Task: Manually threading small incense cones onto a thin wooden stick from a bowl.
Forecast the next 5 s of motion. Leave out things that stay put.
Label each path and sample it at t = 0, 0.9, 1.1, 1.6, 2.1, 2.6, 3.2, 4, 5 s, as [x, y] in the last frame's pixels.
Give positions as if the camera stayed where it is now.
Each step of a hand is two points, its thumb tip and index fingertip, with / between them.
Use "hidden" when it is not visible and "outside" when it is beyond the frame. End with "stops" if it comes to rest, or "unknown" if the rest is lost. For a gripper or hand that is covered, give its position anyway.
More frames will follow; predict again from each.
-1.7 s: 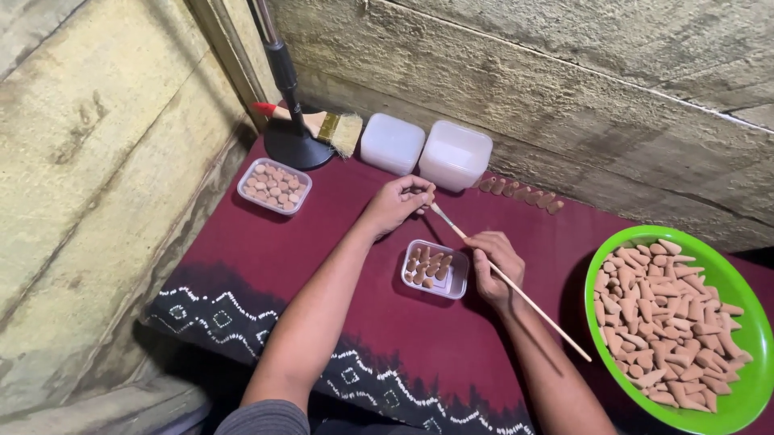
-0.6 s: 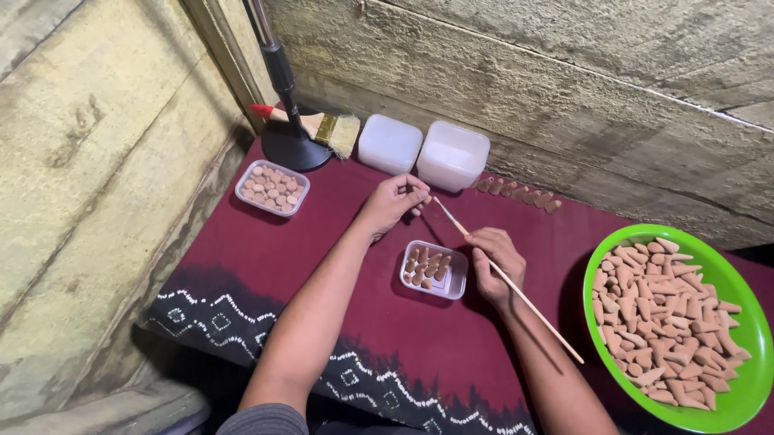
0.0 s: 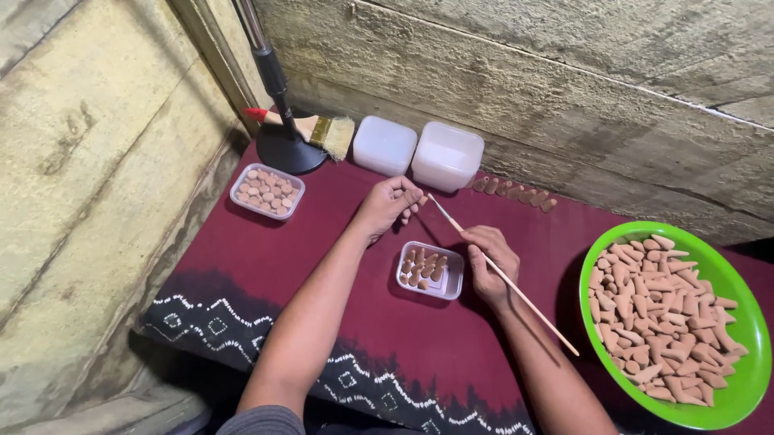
thin wooden paintbrush: [503, 274] [516, 264] [512, 264] [507, 259] [508, 258] [504, 266] outside [718, 434] [700, 426]
small brown incense cone: [422, 199] [453, 277] [450, 285] hidden hidden hidden hidden hidden hidden
green plastic bowl of incense cones: [675, 324] [675, 324] [675, 324] [675, 324] [675, 324] [675, 324] [675, 324] [675, 324] [660, 316]
left hand: [423, 189]/[420, 195] [448, 277]/[450, 269] [446, 286]/[444, 280] [441, 283]/[438, 283] [436, 287]/[436, 283] [447, 294]/[433, 292] [482, 323]/[472, 323] [523, 363]/[523, 361] [518, 350]/[522, 351]
right hand: [473, 244]/[463, 236] [481, 232]/[469, 229] [479, 236]/[469, 231] [475, 234]/[467, 229] [474, 233]/[465, 228] [476, 242]/[464, 234] [587, 413]/[571, 404] [704, 389]/[695, 382] [693, 392]/[677, 372]

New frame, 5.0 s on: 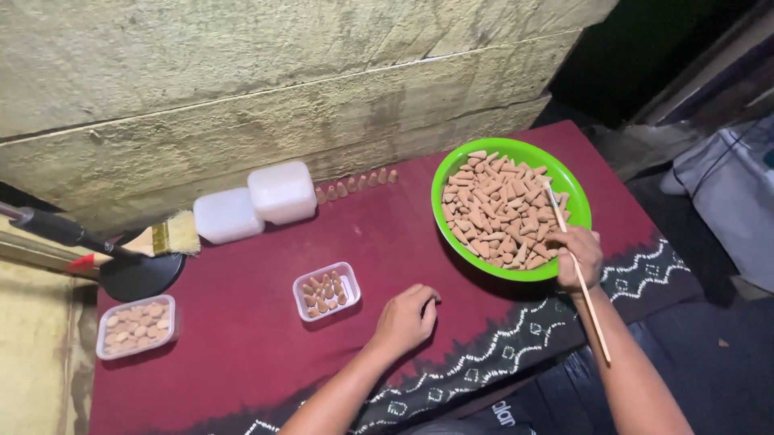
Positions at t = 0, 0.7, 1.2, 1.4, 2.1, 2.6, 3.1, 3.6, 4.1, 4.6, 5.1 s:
thin wooden paintbrush: [577, 268] [568, 261] [528, 238] [549, 251] [572, 239] [575, 242] [576, 244] [581, 246] [584, 246] [513, 280] [400, 253]
small brown incense cone: hidden hidden hidden hidden hidden hidden hidden [496, 214] [469, 200] [358, 222] [298, 242]
left hand: [432, 304]/[437, 302] [490, 212]/[488, 192] [483, 212]/[474, 199] [482, 224]/[475, 206] [477, 238]/[477, 216] [493, 233]/[490, 221] [488, 225]/[490, 223] [496, 213]/[496, 208] [462, 190]/[464, 188] [352, 219]/[353, 212] [296, 240]/[297, 232]
right hand: [560, 248]/[545, 241] [552, 249]/[541, 234] [514, 217]/[506, 208] [531, 231]/[521, 227] [552, 213]/[548, 208] [556, 211]/[549, 209] [559, 211]/[547, 206] [562, 212]/[550, 207] [563, 213]/[550, 205] [474, 256]/[472, 246] [361, 241]/[354, 240]

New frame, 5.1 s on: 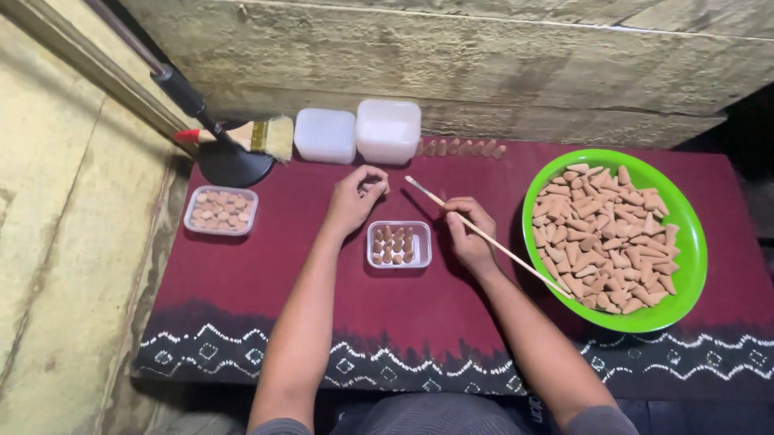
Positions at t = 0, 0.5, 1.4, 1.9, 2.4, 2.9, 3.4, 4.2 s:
thin wooden paintbrush: [489, 238] [480, 237] [476, 238] [478, 242] stops
right hand: [451, 210]/[445, 207] [448, 214]/[446, 210] [445, 214]/[438, 208] [439, 217]/[430, 212] stops

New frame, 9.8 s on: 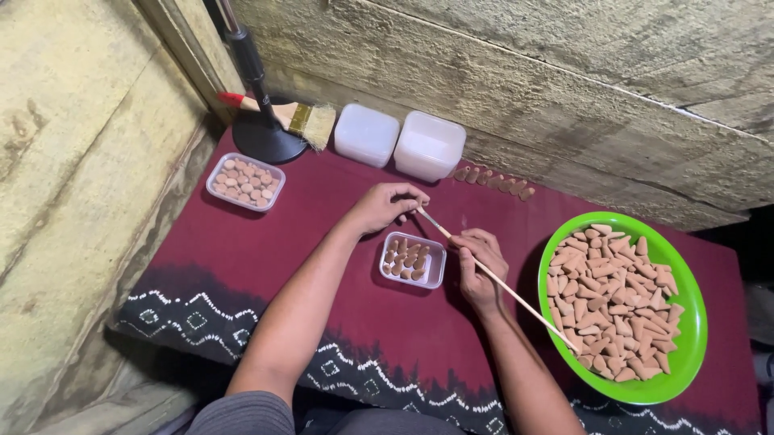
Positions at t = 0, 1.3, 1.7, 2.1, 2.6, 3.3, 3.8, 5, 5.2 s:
thin wooden paintbrush: [496, 279] [497, 280] [490, 280] [503, 268] [510, 267] stops
small brown incense cone: [418, 205] [417, 199] [414, 197] [418, 200] [442, 248] [436, 265] hidden hidden hidden
left hand: [416, 205]/[427, 198] [417, 193]/[416, 192] [414, 190]/[413, 195] [419, 196]/[418, 193] [455, 244]/[454, 235] [434, 270]/[440, 258] [435, 268]/[435, 262] [435, 263]/[434, 255] [436, 262]/[435, 255]
right hand: [463, 245]/[454, 238] [465, 246]/[457, 238] [457, 254]/[449, 244] [475, 236]/[466, 228] [480, 236]/[472, 228] stops

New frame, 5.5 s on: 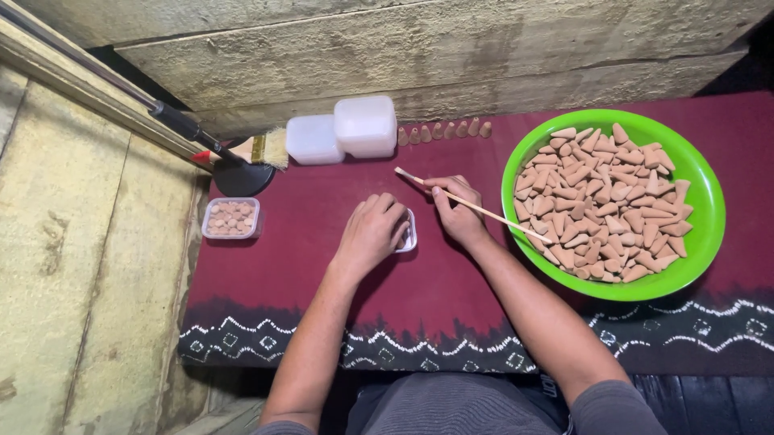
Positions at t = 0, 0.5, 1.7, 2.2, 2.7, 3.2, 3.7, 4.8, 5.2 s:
thin wooden paintbrush: [472, 205] [576, 238] [635, 201] [571, 222] [588, 236] [567, 206] [653, 179] [628, 198] [627, 192]
green plastic bowl of incense cones: [613, 204] [613, 204] [580, 205] [585, 206] [586, 207] [584, 205] [588, 205] [586, 205] [592, 203]
left hand: [406, 226]/[400, 219] [425, 223]/[424, 223] [525, 134]/[532, 137] [526, 133]/[531, 138] [527, 133]/[532, 139] [525, 134]/[528, 142] [526, 136]/[527, 145] [527, 142]/[531, 138] [526, 143]/[528, 134]
right hand: [436, 186]/[425, 182] [551, 210]/[546, 194] [615, 196]/[638, 181] [549, 212]/[566, 208] [564, 223]/[589, 212] [542, 214]/[557, 185] [637, 167]/[641, 152] [615, 181]/[620, 165] [604, 171]/[610, 162]

